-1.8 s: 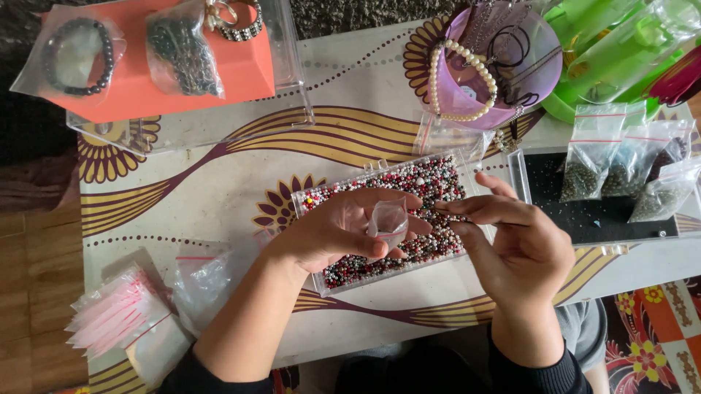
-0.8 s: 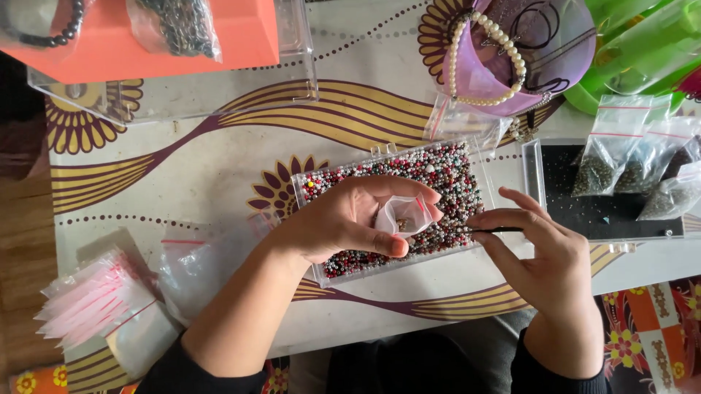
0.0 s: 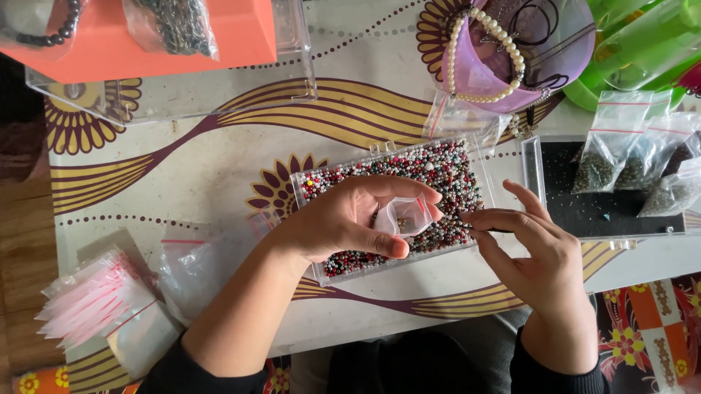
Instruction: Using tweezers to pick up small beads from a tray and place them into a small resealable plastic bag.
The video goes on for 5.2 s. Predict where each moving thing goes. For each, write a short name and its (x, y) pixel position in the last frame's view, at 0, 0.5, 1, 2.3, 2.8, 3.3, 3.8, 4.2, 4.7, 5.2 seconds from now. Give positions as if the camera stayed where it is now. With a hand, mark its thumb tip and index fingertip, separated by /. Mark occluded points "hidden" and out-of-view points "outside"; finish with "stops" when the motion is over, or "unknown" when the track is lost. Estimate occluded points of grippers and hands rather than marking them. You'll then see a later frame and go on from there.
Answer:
metal tweezers: (485, 228) (470, 226) (492, 224) (511, 215) (487, 220) (510, 225) (485, 232) (479, 229) (487, 225) (485, 222)
left hand: (403, 251)/(435, 203) (409, 259)/(439, 207) (408, 258)/(438, 206) (412, 266)/(443, 216) stops
right hand: (479, 227)/(478, 225) (493, 236)/(518, 267) (486, 224)/(487, 223) (518, 216)/(540, 225) (479, 213)/(479, 224) (516, 232)/(540, 237) (475, 226)/(480, 231) (469, 228)/(471, 228) (476, 221)/(479, 225) (476, 216)/(477, 223)

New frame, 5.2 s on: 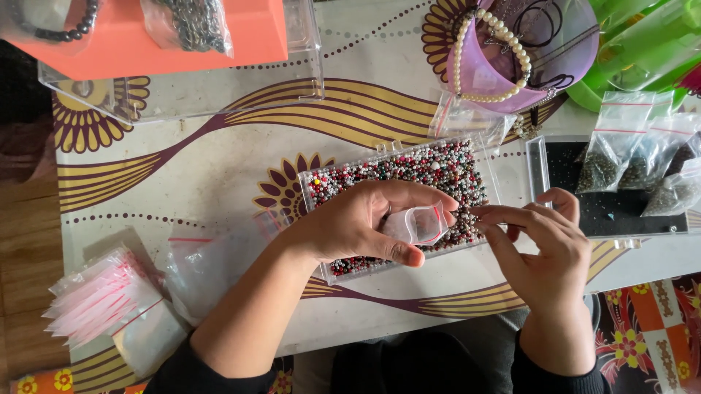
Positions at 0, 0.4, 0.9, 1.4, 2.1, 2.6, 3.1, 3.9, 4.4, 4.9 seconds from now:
metal tweezers: (491, 221) (515, 216) (491, 218) (491, 216) (511, 227) (486, 213) (505, 229) (495, 216) (517, 240) (495, 215)
right hand: (482, 215)/(484, 222) (518, 217)/(543, 228) (471, 215)/(476, 214) (470, 212)/(475, 211) (518, 230)/(540, 243) (474, 209)/(477, 213) (508, 218)/(521, 246) (474, 213)/(480, 212) (524, 235)/(533, 257) (481, 208)/(484, 214)

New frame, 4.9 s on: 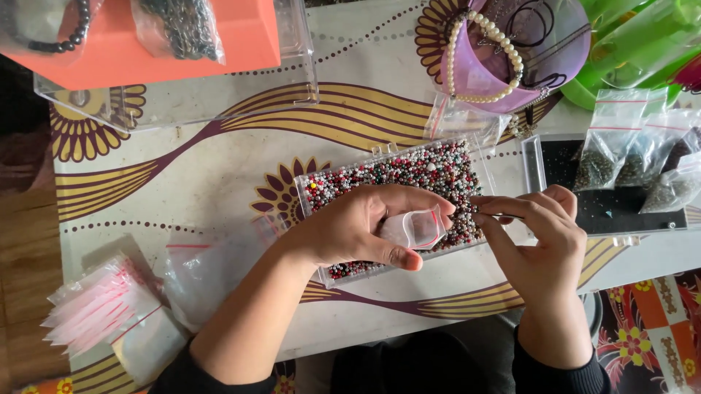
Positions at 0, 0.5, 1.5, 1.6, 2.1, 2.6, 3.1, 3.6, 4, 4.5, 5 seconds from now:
metal tweezers: (493, 213) (507, 226) (499, 206) (511, 225) (496, 198) (502, 203) (493, 175) (512, 181) (506, 172) (495, 171) (508, 170)
right hand: (478, 207)/(481, 213) (517, 218)/(524, 244) (506, 200)/(521, 213) (526, 223)/(540, 245) (482, 199)/(490, 194) (504, 202)/(525, 204) (474, 175)/(482, 172) (491, 177)/(500, 175) (488, 172)/(497, 168) (474, 176)/(480, 169) (494, 173)/(502, 168)

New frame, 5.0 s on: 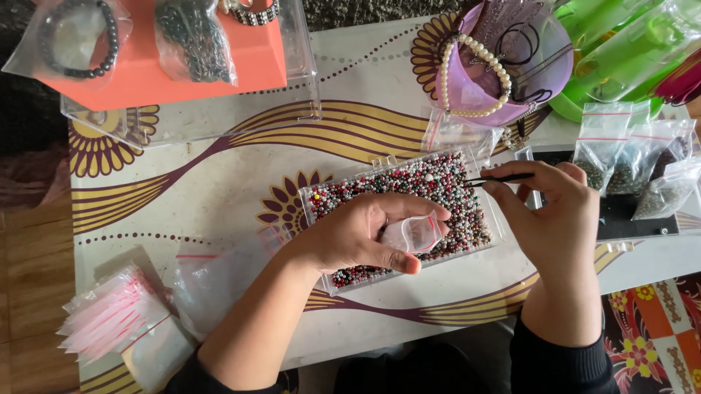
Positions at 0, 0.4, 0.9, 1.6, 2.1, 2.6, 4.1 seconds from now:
small clear zip bag with gold beads: (413, 233) (412, 233) (412, 234) (408, 224) (397, 210) (393, 204) (401, 219)
metal tweezers: (501, 178) (491, 176) (519, 214) (493, 171) (482, 197) (449, 211) (476, 213)
left hand: (415, 268)/(444, 218) (416, 268)/(444, 218) (421, 270)/(447, 219) (407, 255)/(436, 208) (394, 241)/(423, 191) (390, 232)/(417, 185) (408, 253)/(429, 202)
right hand: (488, 181)/(494, 176) (471, 180)/(476, 169) (499, 213)/(521, 209) (480, 175)/(485, 169) (460, 206)/(466, 195) (437, 216)/(441, 208) (484, 212)/(495, 234)

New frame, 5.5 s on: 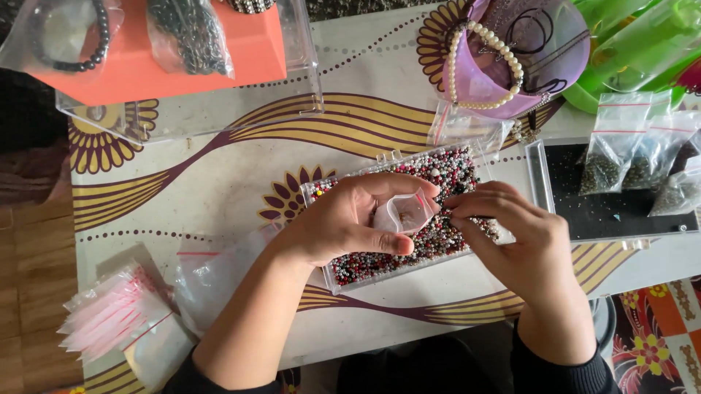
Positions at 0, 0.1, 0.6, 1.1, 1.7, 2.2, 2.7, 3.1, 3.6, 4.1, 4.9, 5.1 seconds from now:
metal tweezers: (464, 214) (462, 218) (468, 216) (478, 213) (477, 213) (454, 212) (490, 205) (480, 224) (487, 233) (481, 239) (488, 223) (491, 235)
right hand: (454, 219)/(453, 215) (451, 222)/(450, 218) (469, 217)/(467, 220) (465, 212)/(478, 211) (469, 200)/(472, 209) (443, 214)/(447, 212) (505, 204)/(522, 227) (466, 224)/(468, 220) (469, 235)/(471, 230) (467, 237)/(466, 236) (493, 216)/(508, 235) (476, 235)/(485, 228)

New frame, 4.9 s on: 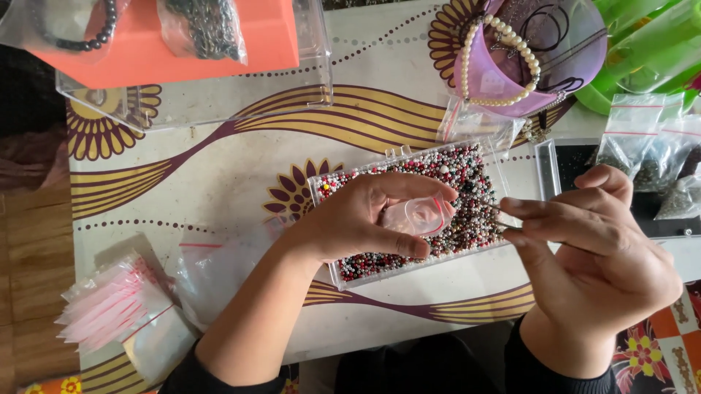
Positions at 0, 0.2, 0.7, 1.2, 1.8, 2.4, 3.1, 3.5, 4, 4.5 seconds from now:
small clear zip bag with gold beads: (416, 216) (417, 211) (416, 199) (420, 204) (419, 210) (419, 211) (417, 220) (413, 201) (413, 202) (418, 218)
metal tweezers: (506, 219) (505, 231) (497, 237) (529, 228) (491, 236) (521, 231) (511, 236) (468, 238) (463, 232) (497, 228)
left hand: (426, 254)/(452, 199) (421, 246)/(448, 195) (415, 227)/(445, 187) (422, 237)/(450, 191) (421, 244)/(448, 193) (422, 247)/(451, 197) (426, 261)/(457, 204) (418, 234)/(445, 185) (420, 235)/(445, 186) (430, 256)/(458, 202)
right hand: (511, 212)/(527, 232) (488, 231)/(499, 224) (475, 237)/(482, 232) (523, 215)/(544, 233) (470, 237)/(474, 232) (491, 226)/(501, 222) (514, 243)/(540, 242) (453, 237)/(458, 235) (455, 224)/(455, 231) (494, 224)/(514, 232)

